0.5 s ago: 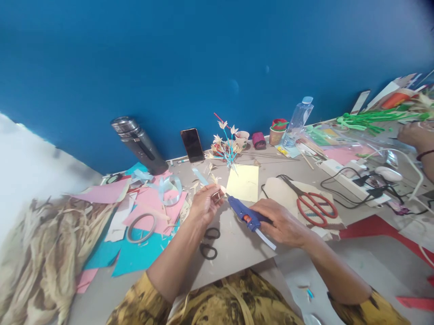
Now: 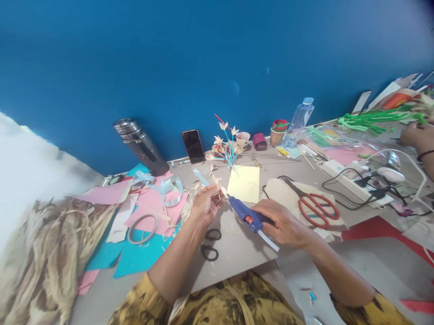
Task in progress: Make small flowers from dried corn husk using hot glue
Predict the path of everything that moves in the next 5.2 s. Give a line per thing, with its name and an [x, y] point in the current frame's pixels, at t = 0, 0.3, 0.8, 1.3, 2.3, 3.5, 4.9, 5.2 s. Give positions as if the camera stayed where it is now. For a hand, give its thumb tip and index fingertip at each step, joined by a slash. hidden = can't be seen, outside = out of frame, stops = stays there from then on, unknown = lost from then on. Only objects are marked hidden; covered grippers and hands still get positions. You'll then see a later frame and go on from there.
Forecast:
blue hot glue gun: [248, 216] [248, 216] [248, 218] [248, 217] hidden [229, 216] stops
small corn husk flower: [218, 192] [218, 192] [218, 191] [217, 191] [214, 191] [201, 215] [201, 208] [202, 210]
corn husk petal: [224, 191] [225, 191] [224, 192] [223, 192] [226, 203] [199, 201] [208, 196] [207, 191]
left hand: [222, 188]/[217, 188] [223, 188]/[217, 188] [222, 188]/[216, 188] [221, 188]/[216, 189] [220, 197]/[214, 199] [198, 216]/[194, 214] stops
right hand: [256, 221]/[248, 214] [256, 223]/[248, 215] [255, 223]/[248, 218] [255, 222]/[248, 217] [233, 203]/[232, 204] [194, 204]/[204, 209] [208, 195]/[212, 197] [207, 190]/[212, 193]

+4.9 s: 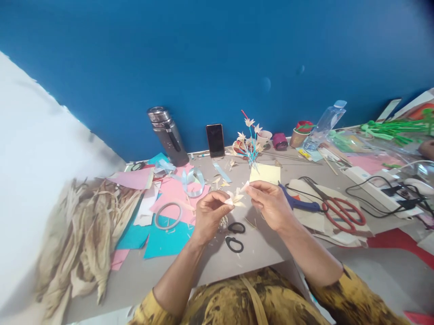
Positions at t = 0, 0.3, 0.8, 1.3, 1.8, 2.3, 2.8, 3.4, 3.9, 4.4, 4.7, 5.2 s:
small corn husk flower: [235, 200] [236, 202] [240, 209] [242, 216] [242, 216] [240, 211] [233, 205] [230, 202] [227, 197] [224, 194] stops
corn husk petal: [244, 188] [245, 183] [244, 187] [241, 201] [240, 203] [240, 203] hidden hidden hidden hidden hidden hidden
left hand: [234, 205]/[226, 205] [234, 206]/[227, 205] [240, 209]/[237, 210] [238, 213]/[237, 214] [238, 214]/[238, 214] [238, 211]/[236, 212] [232, 207]/[229, 209] [230, 203]/[225, 203] [228, 201]/[222, 201] [226, 202]/[223, 199] [225, 202]/[224, 198] [225, 199]/[222, 198]
right hand: [246, 187]/[246, 190] [248, 182]/[248, 185] [245, 187]/[246, 188] [242, 203]/[243, 206] [241, 207]/[241, 208] [242, 207]/[241, 209] [239, 196]/[237, 202] [232, 192]/[234, 200] [233, 194]/[234, 202] [227, 203]/[226, 205] [226, 203]/[226, 208] [230, 200]/[225, 200]

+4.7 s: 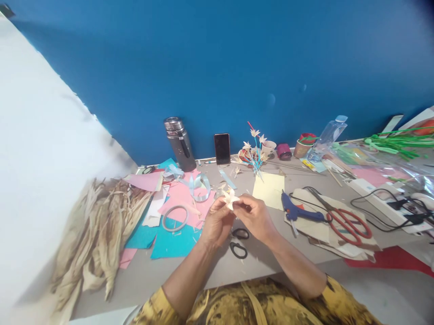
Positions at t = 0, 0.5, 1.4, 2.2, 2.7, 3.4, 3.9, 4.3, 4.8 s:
small corn husk flower: [230, 199] [231, 197] [236, 199] [232, 197] [234, 195] [232, 197] [238, 205] [236, 205] [239, 206]
left hand: [232, 206]/[230, 202] [232, 203]/[228, 202] [235, 203]/[234, 204] [234, 202]/[231, 201] [232, 201]/[232, 205] [235, 204]/[234, 209] [240, 210]/[238, 211] [232, 206]/[232, 211] [230, 208]/[232, 210]
right hand: [233, 207]/[232, 212] [236, 204]/[232, 204] [234, 206]/[233, 202] [232, 204]/[231, 200] [235, 201]/[235, 200] [234, 204]/[235, 205] [239, 211]/[237, 205] [249, 218]/[245, 214] [269, 246]/[263, 247]

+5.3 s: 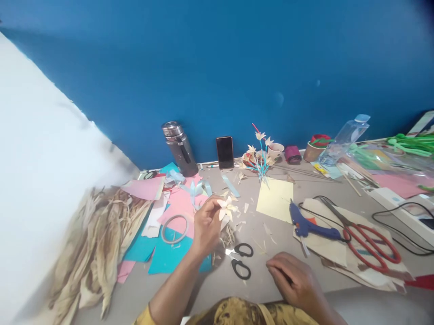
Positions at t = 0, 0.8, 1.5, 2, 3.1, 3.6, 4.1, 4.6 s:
small corn husk flower: [227, 209] [220, 201] [218, 203] [224, 201] [226, 206] [235, 218] [238, 245] [243, 254]
left hand: [224, 209]/[226, 210] [219, 204]/[218, 209] [222, 206]/[221, 210] [229, 206]/[224, 203] [233, 213]/[227, 215] [241, 228]/[237, 227] [246, 251]/[239, 240] [253, 260]/[250, 238]
right hand: [276, 266]/[268, 267] [275, 265]/[268, 265] [275, 265]/[268, 265] [274, 262]/[268, 265] [258, 241]/[254, 243] [237, 225]/[239, 225] [242, 248]/[242, 245] [249, 260]/[250, 253]

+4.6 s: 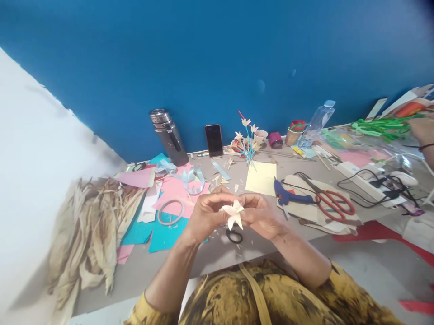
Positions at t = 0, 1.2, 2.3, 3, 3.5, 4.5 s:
small corn husk flower: [234, 213] [239, 205] [227, 194] [235, 195] [237, 200] [239, 196]
left hand: [242, 214]/[239, 201] [241, 207]/[238, 206] [233, 197]/[223, 204] [244, 202]/[241, 206] [247, 206]/[243, 204] [244, 205]/[239, 207]
right hand: [239, 215]/[240, 214] [239, 209]/[240, 208] [266, 229]/[266, 235] [248, 204]/[249, 206] [245, 209]/[245, 213] [295, 203]/[287, 190]

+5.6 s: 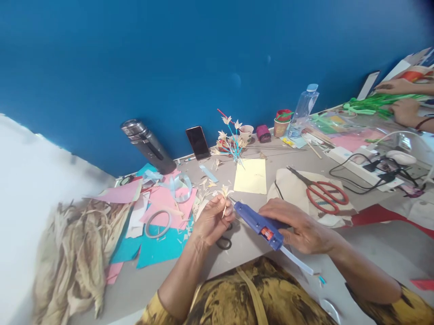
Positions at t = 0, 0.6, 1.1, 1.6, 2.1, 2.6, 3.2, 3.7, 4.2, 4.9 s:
blue hot glue gun: [261, 225] [261, 220] [260, 221] [261, 221] [262, 221] [261, 222] [260, 222] [261, 223] [271, 192] [269, 195]
right hand: [278, 237]/[258, 220] [279, 232]/[258, 218] [280, 234]/[260, 219] [280, 233]/[260, 218] [280, 233]/[261, 218] [280, 234]/[261, 219] [279, 232]/[261, 218] [272, 232]/[260, 216] [278, 197]/[273, 188] [232, 203]/[229, 206]

